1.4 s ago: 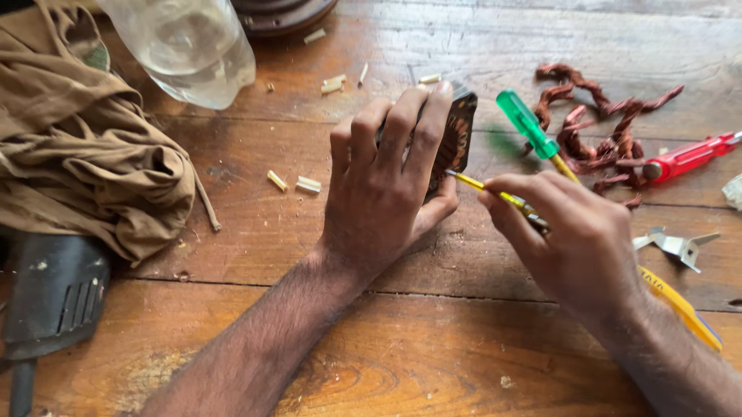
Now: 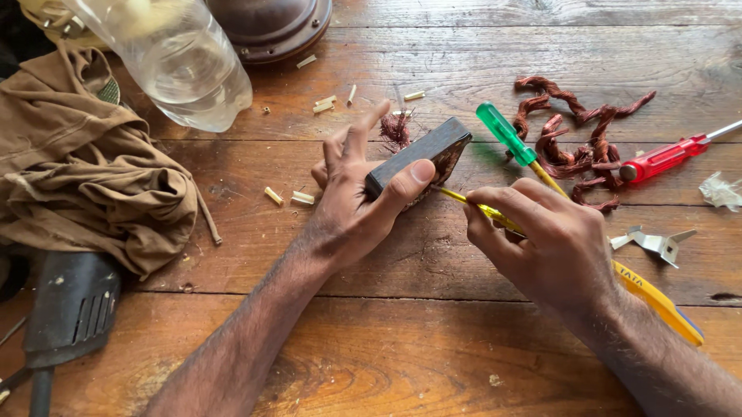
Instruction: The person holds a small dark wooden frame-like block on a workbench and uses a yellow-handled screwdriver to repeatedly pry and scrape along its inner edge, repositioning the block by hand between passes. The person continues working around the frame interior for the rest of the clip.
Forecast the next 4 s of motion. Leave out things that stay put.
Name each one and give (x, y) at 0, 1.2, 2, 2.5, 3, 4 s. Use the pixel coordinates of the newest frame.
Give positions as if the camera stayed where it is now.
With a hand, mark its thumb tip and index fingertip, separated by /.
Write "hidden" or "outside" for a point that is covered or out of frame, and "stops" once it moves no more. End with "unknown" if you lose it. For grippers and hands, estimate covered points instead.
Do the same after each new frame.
left hand: (422, 184)/(420, 172) (422, 174)/(416, 164) (425, 177)/(415, 174) (418, 176)/(413, 186) (422, 177)/(411, 174) (420, 174)/(410, 160)
right hand: (471, 216)/(474, 197) (464, 204)/(468, 185) (464, 208)/(468, 189) (467, 194)/(465, 180) (464, 209)/(464, 190) (471, 205)/(473, 186)

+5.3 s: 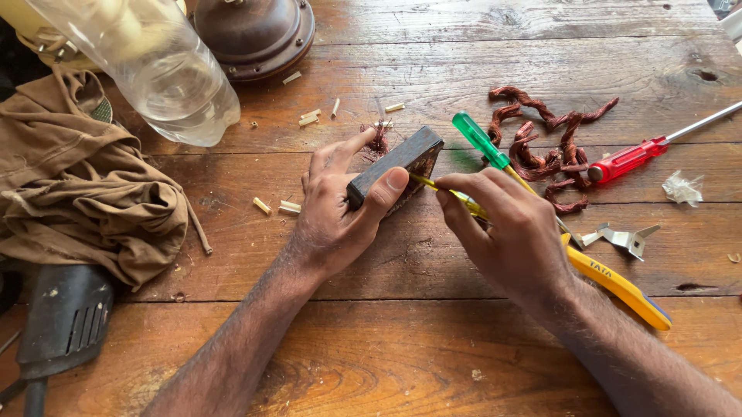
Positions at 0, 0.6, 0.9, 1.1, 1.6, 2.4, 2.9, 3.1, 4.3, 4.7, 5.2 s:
small yellow-handled screwdriver: (463, 199) (467, 207) (467, 204) (468, 203) (459, 209) (483, 200) (483, 197) (482, 198) (468, 209) stops
left hand: (402, 181)/(378, 144) (400, 185)/(387, 195) (400, 184)/(387, 181) (399, 181)/(384, 154) (392, 181)/(386, 171) (386, 192)/(399, 198) (387, 192)/(370, 161) (392, 194)/(375, 163) (403, 193)/(394, 166) (404, 189)/(379, 140) (405, 189)/(383, 142)
right hand: (442, 201)/(441, 182) (449, 208)/(450, 191) (449, 206)/(451, 190) (446, 202)/(447, 187) (441, 208)/(443, 195) (465, 199)/(470, 186) (468, 197)/(472, 184) (467, 195)/(472, 181) (452, 208)/(457, 193) (453, 203)/(459, 188) (450, 198)/(455, 184)

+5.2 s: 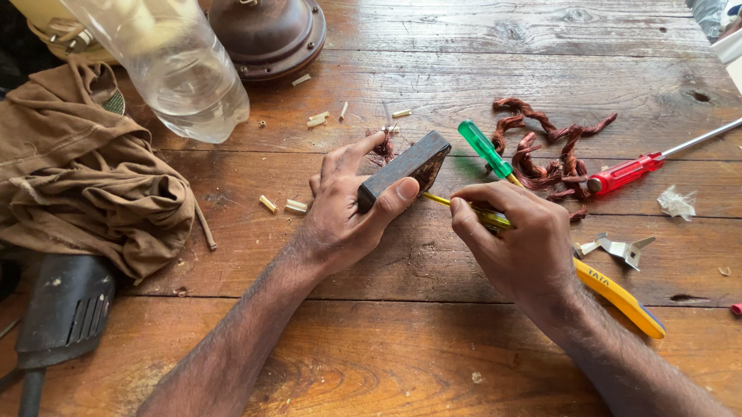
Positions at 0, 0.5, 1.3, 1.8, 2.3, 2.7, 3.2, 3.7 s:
small yellow-handled screwdriver: (473, 211) (468, 201) (484, 200) (476, 205) (479, 215) (471, 224) (489, 223) (477, 218)
left hand: (412, 192)/(390, 147) (403, 184)/(401, 168) (377, 177)/(369, 131) (375, 181)/(380, 170) (380, 180)/(381, 184) (404, 210)/(396, 175) (414, 238)/(398, 191) (410, 233)/(403, 197)
right hand: (455, 204)/(460, 190) (451, 197)/(453, 182) (467, 195)/(469, 181) (460, 204)/(463, 186) (460, 210)/(468, 189) (454, 231)/(458, 207) (465, 225)/(470, 205) (457, 221)/(466, 199)

